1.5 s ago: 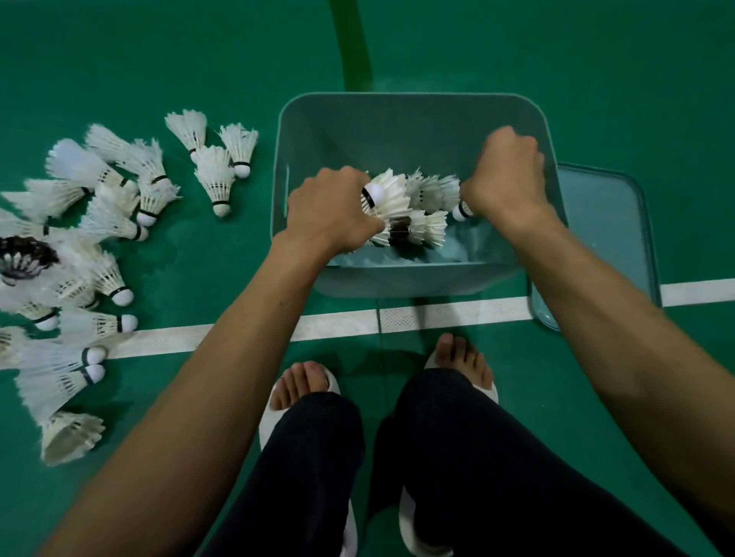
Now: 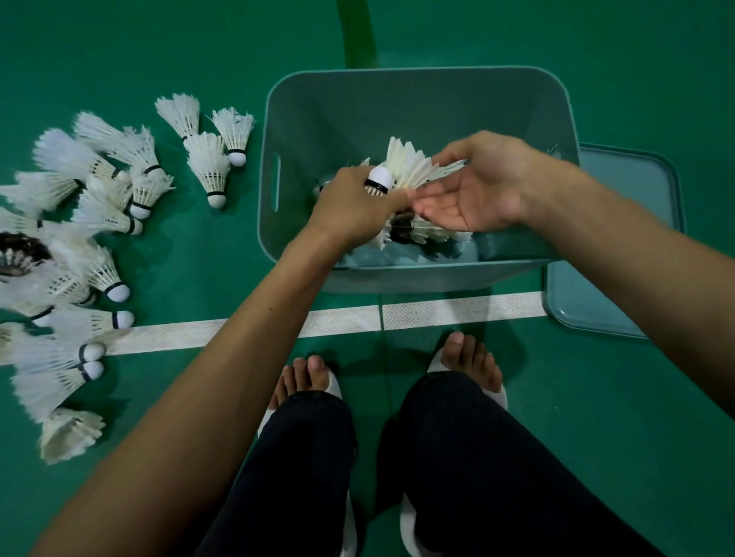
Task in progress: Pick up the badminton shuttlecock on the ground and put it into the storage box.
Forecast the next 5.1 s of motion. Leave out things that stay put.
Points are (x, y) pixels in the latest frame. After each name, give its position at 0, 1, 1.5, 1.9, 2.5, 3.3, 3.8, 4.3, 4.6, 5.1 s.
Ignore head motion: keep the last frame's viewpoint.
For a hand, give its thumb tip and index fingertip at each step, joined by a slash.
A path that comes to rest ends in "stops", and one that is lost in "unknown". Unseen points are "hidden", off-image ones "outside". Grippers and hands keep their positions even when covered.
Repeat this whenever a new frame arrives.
white feather shuttlecock: (413, 169) (340, 258) stops
white feather shuttlecock: (378, 187) (361, 157) (368, 156) (398, 203) (380, 253) (359, 259) stops
white feather shuttlecock: (209, 169) (209, 169) (209, 169) (209, 169) (209, 169) (209, 169) (209, 169) (209, 169) (205, 151) (185, 104)
white feather shuttlecock: (233, 134) (233, 134) (233, 134) (233, 134) (233, 134) (233, 134) (233, 134) (233, 134) (224, 139) (238, 84)
left hand: (412, 192)/(396, 202) (370, 81)/(343, 131) (382, 130)/(374, 144) (389, 201)/(371, 193) (341, 250)/(333, 254) (329, 218)/(353, 227) (208, 244)/(208, 235) (205, 179)/(173, 171) (225, 154)/(185, 156) (189, 104)/(189, 115)
right hand: (430, 168)/(411, 201) (367, 254)/(366, 251) (388, 186)/(389, 216) (391, 195)/(403, 203) (387, 252)/(393, 253) (371, 235)/(388, 240) (276, 104)/(280, 117) (207, 91)/(223, 92) (215, 140)/(222, 129) (220, 42)/(222, 46)

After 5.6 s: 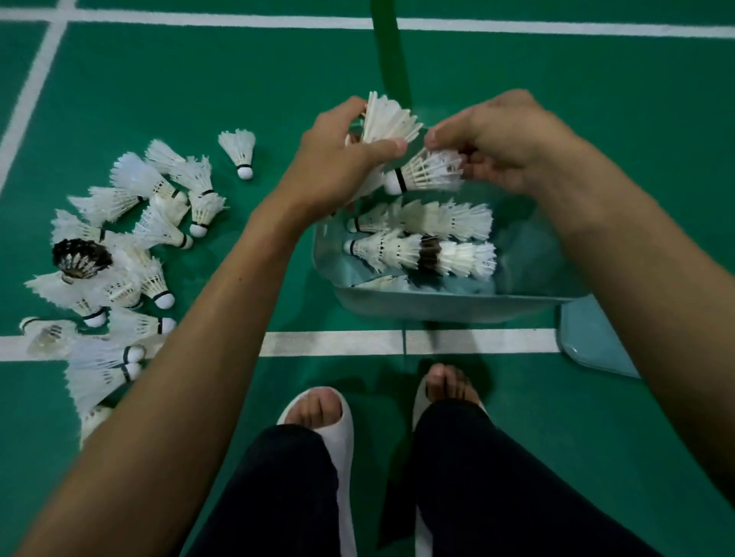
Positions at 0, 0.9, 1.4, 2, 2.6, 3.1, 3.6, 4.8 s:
white feather shuttlecock: (385, 129) (410, 216) (426, 228) (469, 274) (432, 292) (437, 289) stops
white feather shuttlecock: (426, 172) (413, 284) stops
left hand: (403, 139)/(391, 130) (422, 234)/(400, 214) (439, 249)/(416, 220) (418, 292)/(416, 257) (407, 277)/(424, 235) (458, 277)/(470, 218) (398, 266)/(418, 295) (343, 205)/(360, 202)
right hand: (426, 143)/(436, 138) (437, 288)/(429, 278) (443, 253)/(467, 252) (480, 268)/(488, 269) (445, 286)/(450, 289) (447, 239)/(475, 241) (490, 273)/(495, 280) (397, 164)/(409, 190)

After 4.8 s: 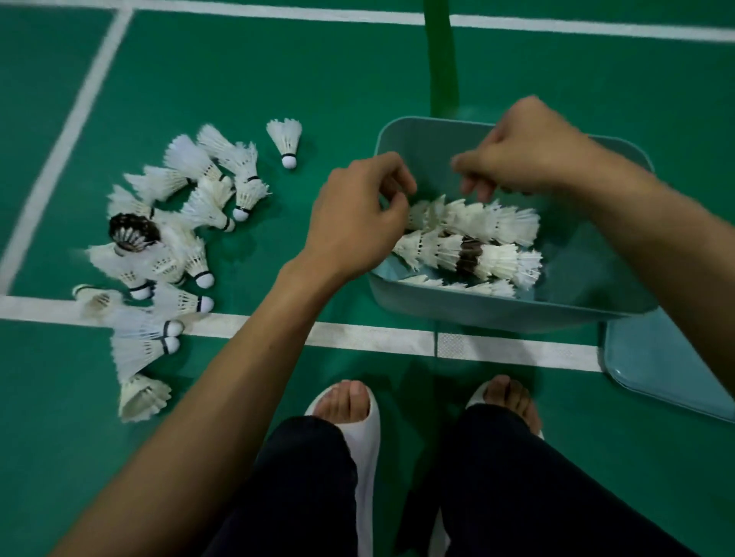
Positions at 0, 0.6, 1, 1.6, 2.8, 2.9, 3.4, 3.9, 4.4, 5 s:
white feather shuttlecock: hidden (365, 177) (365, 177) (323, 124) (546, 286) (530, 288) (509, 291) stops
white feather shuttlecock: (247, 198) hidden hidden hidden (468, 248) (465, 252) (472, 255) (505, 244) (564, 248) (542, 290)
white feather shuttlecock: (241, 162) (241, 162) (241, 162) (267, 159) hidden hidden hidden hidden (493, 219) (482, 218)
left hand: (395, 197)/(411, 195) (273, 194)/(243, 169) (259, 192)/(235, 163) (262, 168)/(251, 155) (453, 257)/(456, 227) (451, 259)/(460, 228) (457, 265)/(470, 233) (495, 259)/(510, 219) (525, 250)/(493, 208) (463, 292)/(477, 277)
right hand: (453, 159)/(463, 186) (340, 122)/(354, 128) (349, 169)/(369, 182) (329, 117)/(331, 116) (554, 256)/(554, 248) (545, 268)/(537, 267) (527, 299)/(522, 289) (541, 222)/(546, 221) (581, 231)/(583, 226) (557, 287)/(567, 287)

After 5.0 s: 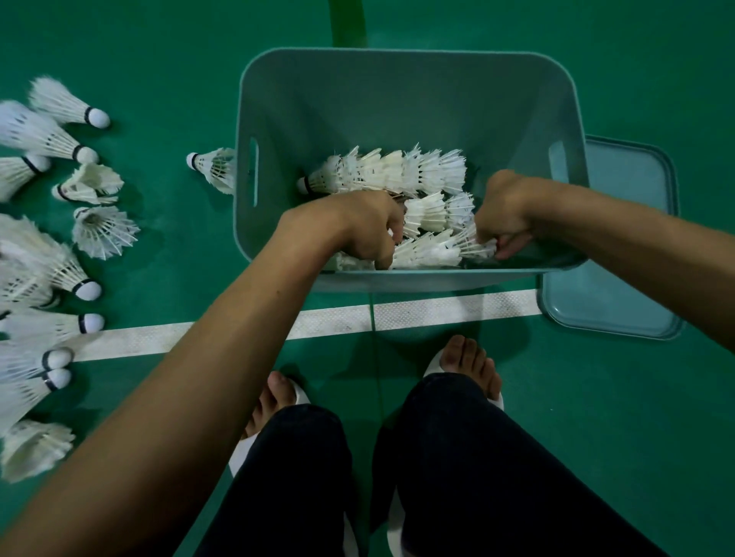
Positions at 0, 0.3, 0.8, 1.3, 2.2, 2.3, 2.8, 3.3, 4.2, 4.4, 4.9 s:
white feather shuttlecock: (215, 168) (215, 168) (215, 168) (215, 168) (215, 168) (215, 168) (215, 168) (184, 167) outside (377, 74) hidden
white feather shuttlecock: (392, 171) (387, 171) (378, 172) (345, 135) (328, 168) (307, 170) hidden hidden (306, 156) (306, 156) hidden
white feather shuttlecock: (103, 231) (103, 231) (103, 231) (103, 231) (103, 231) (103, 231) (103, 231) (114, 226) (179, 91) (234, 39) (341, 37)
left hand: (384, 260)/(400, 240) (371, 255)/(394, 247) (369, 192)/(386, 141) (324, 192)/(319, 135) (294, 187)/(310, 156) (259, 180)/(276, 158) (118, 216)/(53, 204) (55, 216)/(42, 213) (133, 84)/(118, 119) (202, 27)/(183, 78) (314, 31)/(297, 75)
right hand: (486, 236)/(495, 236) (473, 259)/(481, 255) (388, 186)/(389, 173) (342, 153)/(350, 163) (371, 151)/(364, 143) (353, 136)/(342, 130) (164, 135)/(154, 140) (167, 160)/(174, 157) outside (404, 20)/(390, 54) (352, 110)/(355, 138)

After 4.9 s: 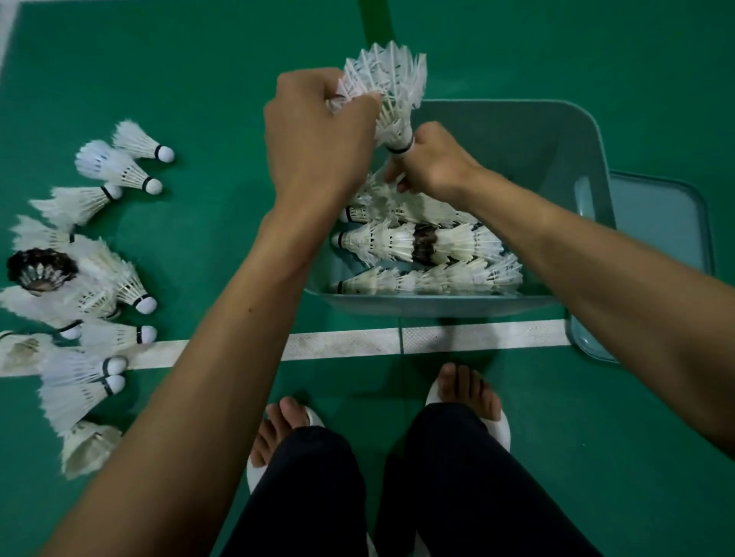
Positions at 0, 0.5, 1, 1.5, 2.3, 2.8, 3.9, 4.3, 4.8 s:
white feather shuttlecock: (387, 92) (404, 134) (443, 185) (390, 187) (391, 180) stops
crumpled white shuttlecock: hidden (384, 187) (385, 237) (372, 259) (423, 180) (417, 182) (416, 185) (422, 195) (417, 188)
left hand: (370, 93)/(351, 127) (383, 142)/(381, 168) (405, 170)/(387, 206) (398, 263)/(383, 223) (353, 209)/(356, 195) (358, 202)/(369, 182) (356, 194)/(361, 161) (356, 205)/(370, 186) (342, 180)/(374, 158)
right hand: (392, 152)/(393, 175) (453, 143)/(435, 141) (445, 192)/(449, 194) (382, 182)/(399, 190) (433, 174)/(432, 183) (423, 187)/(422, 181) (423, 181)/(420, 175) (418, 178)/(427, 178) (449, 149)/(450, 165)

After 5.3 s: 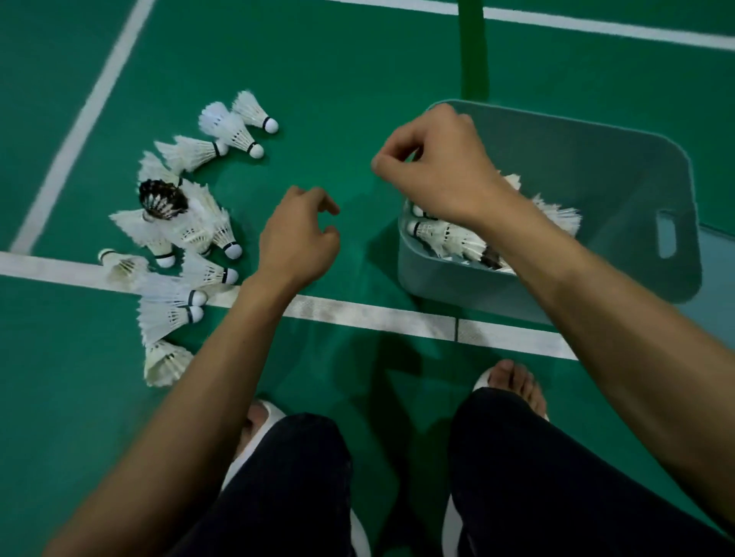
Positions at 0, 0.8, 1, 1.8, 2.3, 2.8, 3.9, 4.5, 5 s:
black feather shuttlecock: (162, 199) (162, 199) (162, 199) (315, 93) (511, 172) (502, 207) (545, 191) (576, 180) (576, 180)
white feather shuttlecock: (206, 271) (199, 266) (147, 253) (298, 119) (486, 181) (481, 199) (504, 240) (554, 207) (591, 186)
white feather shuttlecock: (192, 234) (228, 215) (245, 190) (385, 57) (584, 186) (516, 192) (518, 186) stops
left hand: (330, 229)/(338, 213) (213, 273)/(185, 264) (164, 259)/(111, 235) (331, 126)/(305, 114) (492, 198)/(473, 190) (473, 221)/(472, 203) (486, 243)/(495, 216) (550, 228)/(544, 207) (480, 211)/(469, 177)
right hand: (381, 159)/(377, 173) (211, 237)/(232, 234) (234, 186)/(258, 199) (379, 20)/(393, 35) (616, 169)/(616, 177) (539, 180)/(530, 179) (559, 177)/(551, 175) (562, 197)/(562, 185) (614, 183)/(614, 170)

